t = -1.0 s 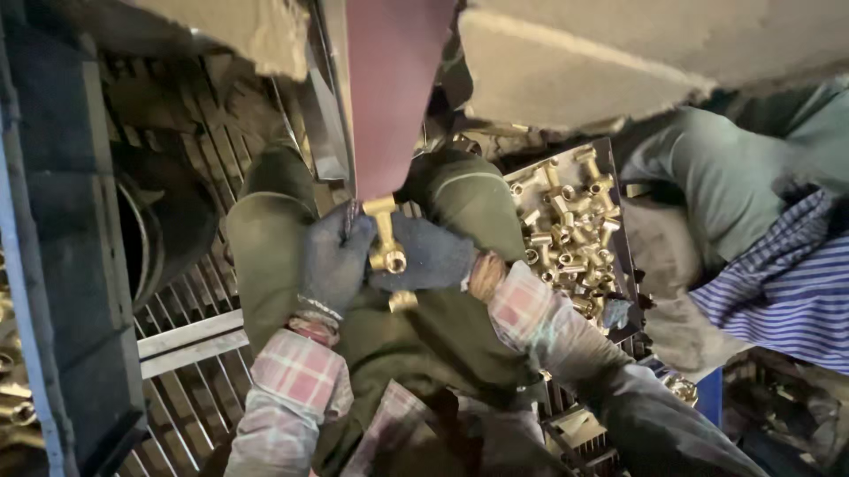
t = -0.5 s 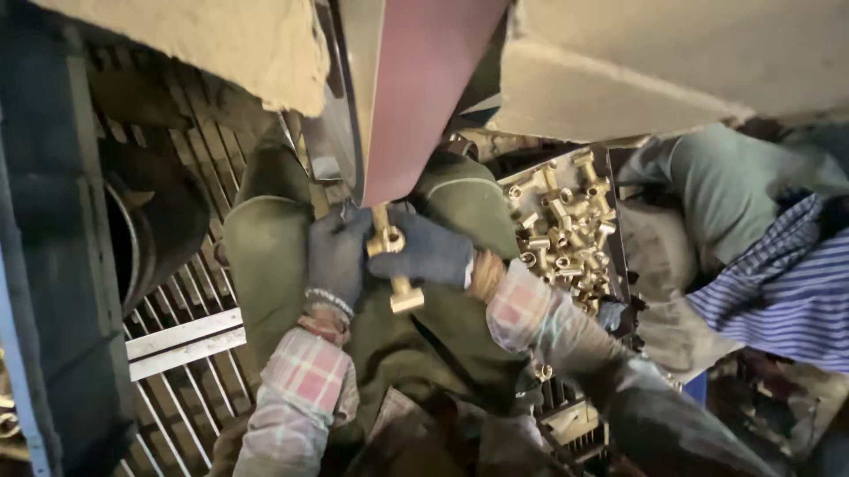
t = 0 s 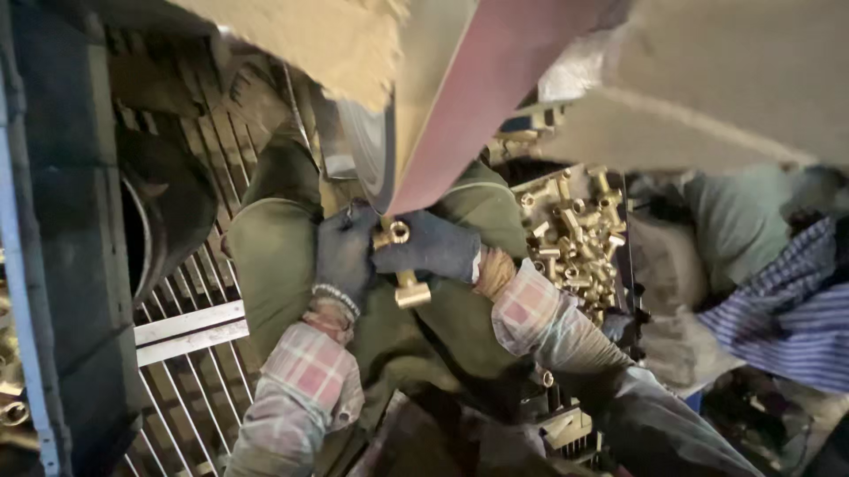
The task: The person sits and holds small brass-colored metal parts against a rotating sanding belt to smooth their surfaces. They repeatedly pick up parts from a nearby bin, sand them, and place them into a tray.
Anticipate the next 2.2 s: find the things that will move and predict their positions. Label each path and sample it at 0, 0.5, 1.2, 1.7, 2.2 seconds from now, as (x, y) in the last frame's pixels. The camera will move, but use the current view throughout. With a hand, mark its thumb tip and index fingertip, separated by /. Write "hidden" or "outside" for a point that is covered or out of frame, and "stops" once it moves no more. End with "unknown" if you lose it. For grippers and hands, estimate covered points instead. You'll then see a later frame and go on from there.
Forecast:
brass T-shaped fitting: (391, 232) (390, 254) (429, 286) (447, 292) (397, 211)
brass T-shaped fitting: (409, 285) (405, 318) (467, 336) (518, 265) (478, 145)
left hand: (372, 207)/(383, 217) (368, 238)/(368, 230) (427, 323)/(407, 266) (406, 367)/(402, 283) (379, 207)/(403, 215)
right hand: (380, 262)/(369, 231) (383, 300)/(366, 257) (456, 273)/(438, 243) (472, 293)/(461, 262) (442, 164)/(432, 171)

